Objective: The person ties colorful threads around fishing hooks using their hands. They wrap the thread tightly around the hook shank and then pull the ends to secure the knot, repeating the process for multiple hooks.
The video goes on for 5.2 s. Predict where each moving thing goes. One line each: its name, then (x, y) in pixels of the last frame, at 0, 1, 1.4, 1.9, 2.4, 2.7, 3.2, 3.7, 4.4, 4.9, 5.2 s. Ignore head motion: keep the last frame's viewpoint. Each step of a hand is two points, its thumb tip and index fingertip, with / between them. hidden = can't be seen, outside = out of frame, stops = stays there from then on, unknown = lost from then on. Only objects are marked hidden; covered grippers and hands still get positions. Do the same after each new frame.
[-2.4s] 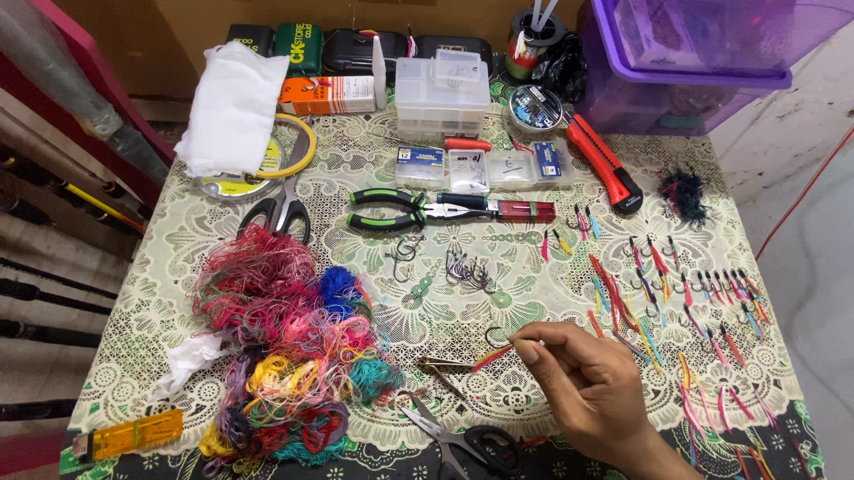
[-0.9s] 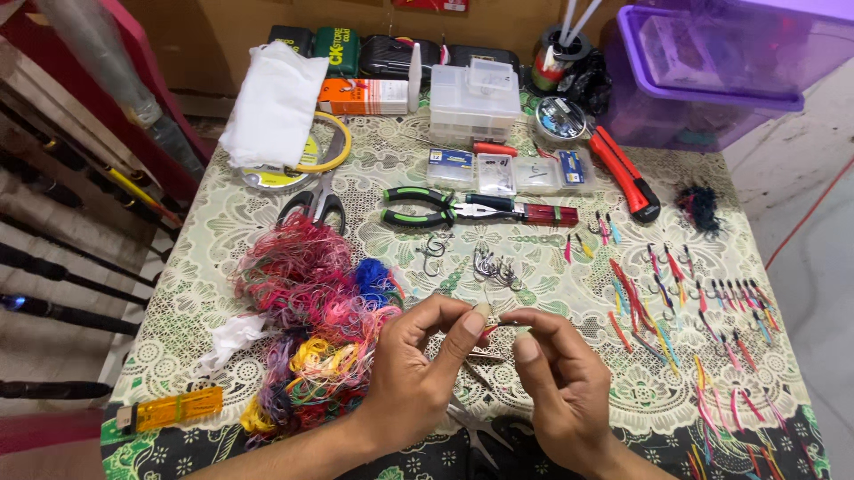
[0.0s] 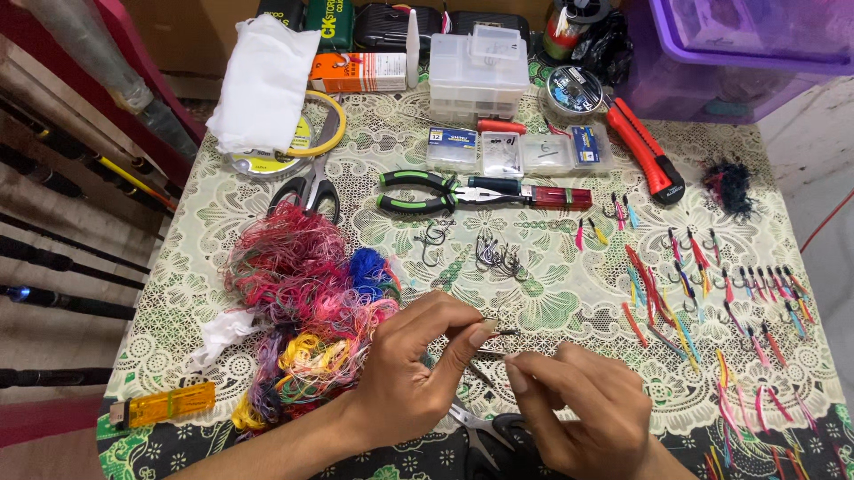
fishing hook with red tuft and dark thread wrap: (499, 332) (519, 366) (512, 355) (500, 341) (513, 361) (516, 371) (510, 358) (501, 346) (512, 367) (511, 364) (508, 357)
left hand: (485, 331)/(485, 336) (507, 363)/(504, 363) (496, 355)/(498, 355) (486, 341)/(486, 342) (504, 361)/(498, 362) (503, 367)/(503, 367) (493, 357)/(494, 357) (487, 347)/(486, 347) (503, 365)/(498, 365) (500, 362)/(495, 362) (492, 354)/(493, 354)
right hand: (516, 367)/(516, 364) (536, 345)/(534, 336) (516, 356)/(513, 344) (513, 371)/(512, 364) (532, 360)/(532, 360) (531, 354)/(529, 351) (518, 357)/(514, 354) (510, 373)/(508, 369) (533, 354)/(531, 354) (523, 353)/(520, 347) (524, 356)/(516, 348)

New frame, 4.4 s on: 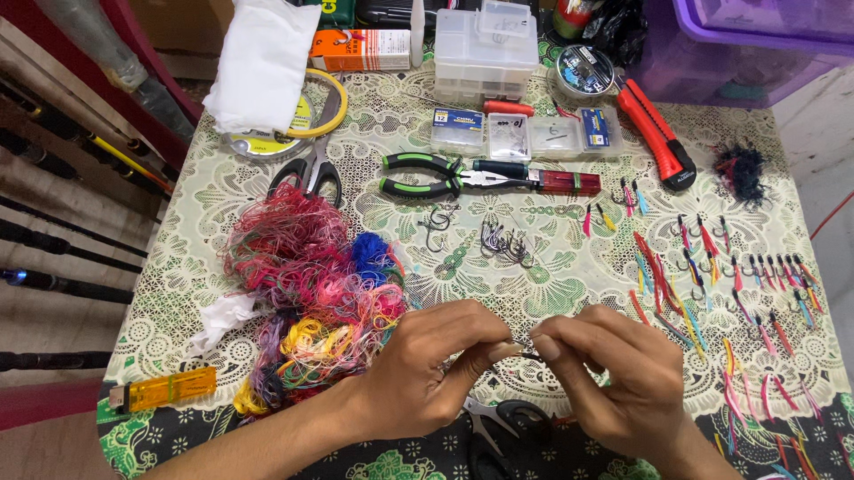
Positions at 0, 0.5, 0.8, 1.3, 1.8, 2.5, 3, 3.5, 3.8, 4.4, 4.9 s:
fishing hook with red tuft and dark thread wrap: (520, 353) (519, 350) (516, 343) (507, 329) (516, 343) (516, 346) (506, 326) (516, 343) (521, 360) (507, 333) (518, 346)
left hand: (512, 351)/(505, 351) (508, 348)/(503, 348) (501, 339)/(501, 339) (492, 329)/(495, 329) (507, 341)/(502, 341) (505, 343)/(503, 343) (493, 324)/(493, 324) (506, 337)/(499, 342) (509, 351)/(511, 355) (493, 327)/(493, 328) (508, 340)/(501, 345)
right hand: (542, 340)/(539, 340) (531, 339)/(527, 333) (531, 342)/(523, 334) (508, 355)/(507, 342) (544, 351)/(534, 352) (528, 340)/(507, 339) (509, 358)/(507, 352) (538, 352)/(541, 355) (538, 338)/(539, 335) (510, 361)/(510, 358) (535, 358)/(536, 361)

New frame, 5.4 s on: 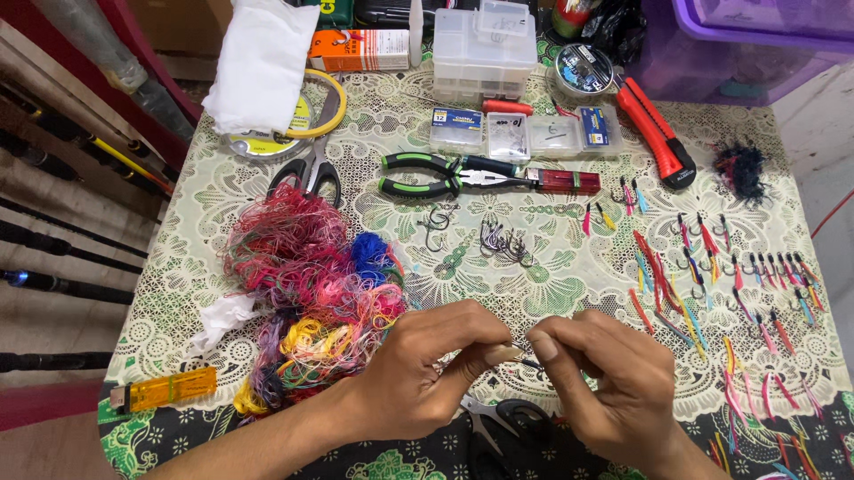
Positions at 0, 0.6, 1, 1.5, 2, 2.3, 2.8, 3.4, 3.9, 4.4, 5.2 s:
fishing hook with red tuft and dark thread wrap: (520, 359) (505, 333) (508, 331) (515, 348) (519, 357) (514, 346) (506, 330) (517, 355) (518, 358) (510, 342) (513, 345)
left hand: (507, 352)/(508, 352) (493, 326)/(494, 327) (494, 325)/(492, 329) (507, 343)/(503, 347) (509, 350)/(509, 350) (501, 342)/(502, 338) (494, 327)/(493, 327) (508, 350)/(502, 351) (506, 352)/(505, 352) (495, 335)/(496, 335) (507, 343)/(499, 344)
right hand: (535, 339)/(532, 337) (511, 362)/(509, 359) (517, 363)/(520, 363) (537, 351)/(531, 348) (536, 338)/(524, 336) (523, 347)/(513, 342) (515, 362)/(513, 362) (540, 346)/(541, 345) (533, 340)/(529, 331) (512, 355)/(512, 339) (533, 353)/(535, 356)

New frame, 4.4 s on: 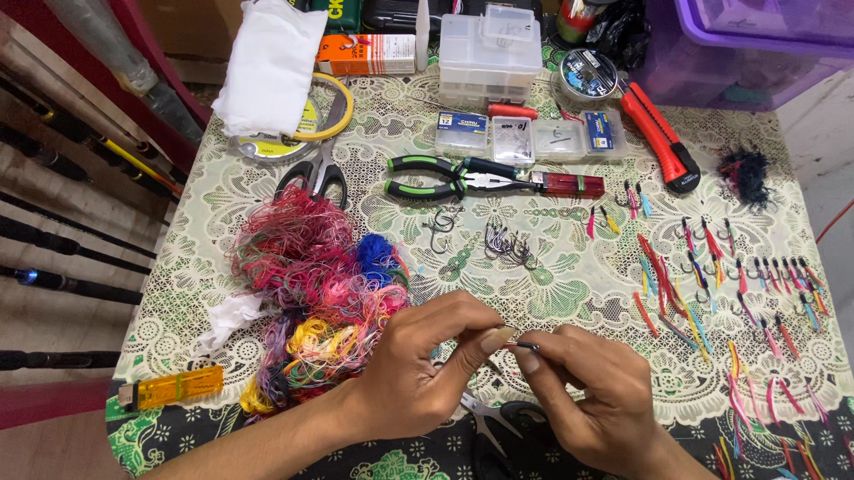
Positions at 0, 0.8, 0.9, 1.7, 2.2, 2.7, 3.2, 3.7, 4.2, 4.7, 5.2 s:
fishing hook with red tuft and dark thread wrap: (515, 343) (518, 346) (519, 347) (522, 357) (512, 334) (515, 337) (522, 358) (508, 324) stops
left hand: (500, 336)/(501, 336) (512, 344)/(504, 345) (512, 344)/(504, 345) (509, 351)/(509, 351) (498, 332)/(498, 333) (506, 332)/(499, 337) (512, 351)/(511, 355) (497, 322)/(498, 323) (492, 320)/(491, 322) (487, 316)/(485, 321) (491, 324)/(489, 321)
right hand: (517, 356)/(517, 340) (538, 355)/(540, 358) (541, 353)/(542, 356) (534, 345)/(522, 337) (515, 355)/(513, 355) (526, 361)/(526, 364) (545, 340)/(538, 338) (530, 357)/(527, 350) (521, 357)/(512, 330) (519, 361)/(516, 326) (520, 363)/(511, 337)

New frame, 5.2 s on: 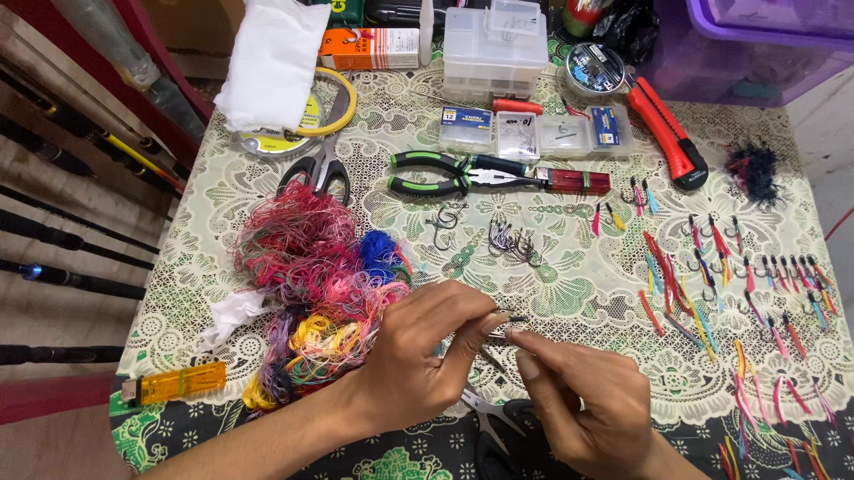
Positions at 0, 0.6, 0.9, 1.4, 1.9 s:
fishing hook with red tuft and dark thread wrap: (510, 319) (523, 347) (526, 361) (507, 325) (513, 328)
left hand: (495, 321)/(493, 319) (510, 339)/(510, 343) (512, 351)/(519, 350) (497, 312)/(497, 329) (504, 326)/(502, 323)
right hand: (524, 361)/(516, 334) (555, 341)/(532, 351) (557, 345)/(536, 360) (532, 346)/(515, 337) (520, 362)/(511, 347)

